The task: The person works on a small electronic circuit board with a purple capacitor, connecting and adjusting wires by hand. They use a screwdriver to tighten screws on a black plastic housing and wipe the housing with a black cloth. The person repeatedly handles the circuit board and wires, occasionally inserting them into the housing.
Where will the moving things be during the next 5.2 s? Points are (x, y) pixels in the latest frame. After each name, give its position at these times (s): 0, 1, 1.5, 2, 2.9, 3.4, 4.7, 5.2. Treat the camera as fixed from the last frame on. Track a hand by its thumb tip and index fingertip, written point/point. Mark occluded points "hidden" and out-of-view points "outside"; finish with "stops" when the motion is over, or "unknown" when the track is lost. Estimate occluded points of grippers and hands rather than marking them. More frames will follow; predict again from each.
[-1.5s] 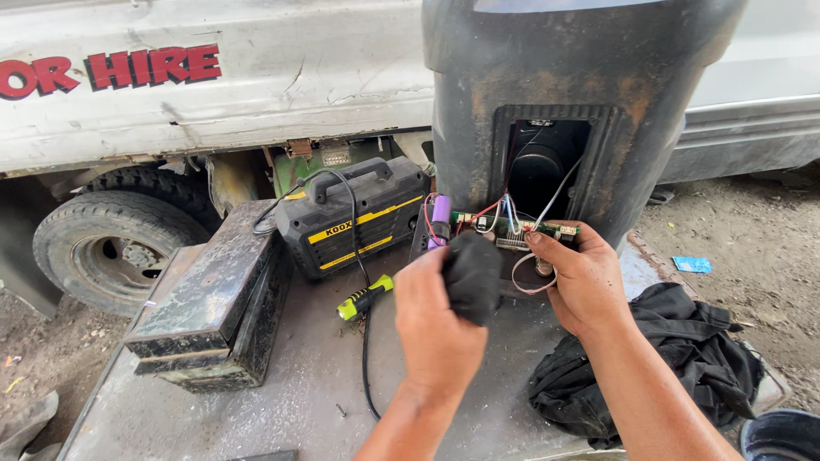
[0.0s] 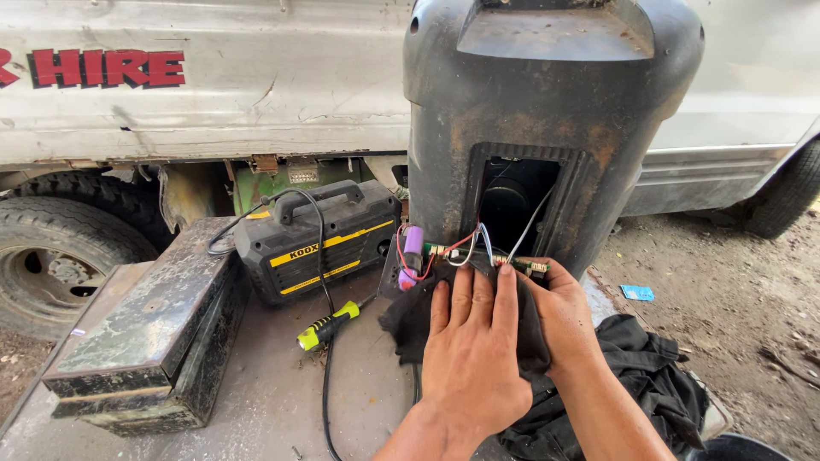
black wiping cloth: (442, 314) (432, 332) (414, 326) (416, 345) (396, 342) (426, 351) (440, 314) (428, 286)
circuit board panel with purple battery and wires: (477, 260) (486, 267) (473, 282) (467, 292) (468, 296) (471, 312) (476, 309) (472, 301)
left hand: (506, 364)/(494, 266) (429, 335)/(415, 299) (402, 250)/(410, 250) (400, 284)/(406, 277) (405, 290)/(412, 284) (443, 299)/(452, 294) (463, 287)/(472, 274) (435, 266)/(444, 262)
right hand: (517, 265)/(513, 266) (528, 266)/(534, 264) (522, 271)/(523, 264) (516, 277)/(517, 267) (510, 276)/(492, 270) (496, 267)/(479, 265) (504, 265)/(492, 263) (505, 265)/(490, 263)

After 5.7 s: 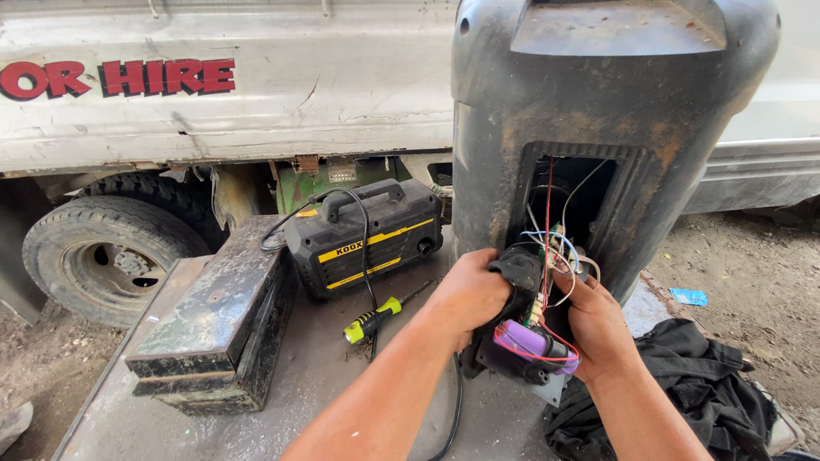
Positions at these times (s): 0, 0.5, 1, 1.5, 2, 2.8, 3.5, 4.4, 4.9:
black wiping cloth: (512, 282) (514, 288) (479, 277) (531, 308) (469, 281) (503, 283) (515, 300) (519, 293) (514, 310)
circuit board panel with purple battery and wires: (538, 314) (542, 312) (543, 296) (560, 297) (546, 296) stops
left hand: (520, 278)/(528, 267) (515, 297)/(520, 282) (473, 254)/(461, 245) (531, 308)/(539, 265) (453, 244)/(456, 233) (496, 263)/(492, 253) (521, 271)/(531, 256) (520, 287)/(526, 287) (519, 304)/(525, 300)
right hand: (560, 266)/(544, 263) (564, 264)/(545, 259) (561, 256)/(542, 254) (567, 257)/(543, 254) (566, 253)/(546, 250) stops

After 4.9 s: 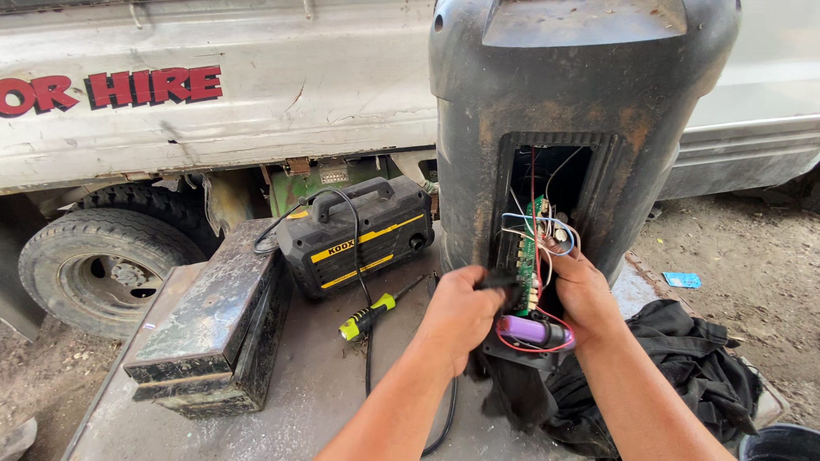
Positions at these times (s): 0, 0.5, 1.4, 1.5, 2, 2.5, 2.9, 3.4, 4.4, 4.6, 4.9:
black wiping cloth: (500, 295) (504, 251) (516, 258) (513, 273) (511, 256) (483, 361) (498, 287) (502, 229) (491, 324) (484, 371) (473, 379)
circuit board panel with purple battery and wires: (527, 284) (532, 280) (537, 283) (537, 284) (536, 286) (543, 285) (536, 286) (541, 289) (531, 283) (515, 294) (517, 294)
left hand: (504, 289)/(510, 284) (513, 234)/(518, 237) (527, 259)/(528, 265) (521, 273)/(524, 282) (520, 241)/(523, 249) (492, 264)/(496, 270) (521, 238)/(514, 237) (517, 221)/(526, 220) (486, 321)/(486, 282) (470, 321)/(472, 287) (445, 329)/(434, 304)
right hand: (541, 244)/(532, 231) (547, 245)/(535, 236) (546, 242)/(532, 237) (546, 244)/(532, 239) (542, 244)/(530, 245) (547, 249)/(535, 245) (546, 240)/(532, 234) (547, 244)/(533, 234) (562, 258)/(531, 250) (544, 276)/(514, 267) (546, 272)/(507, 266)

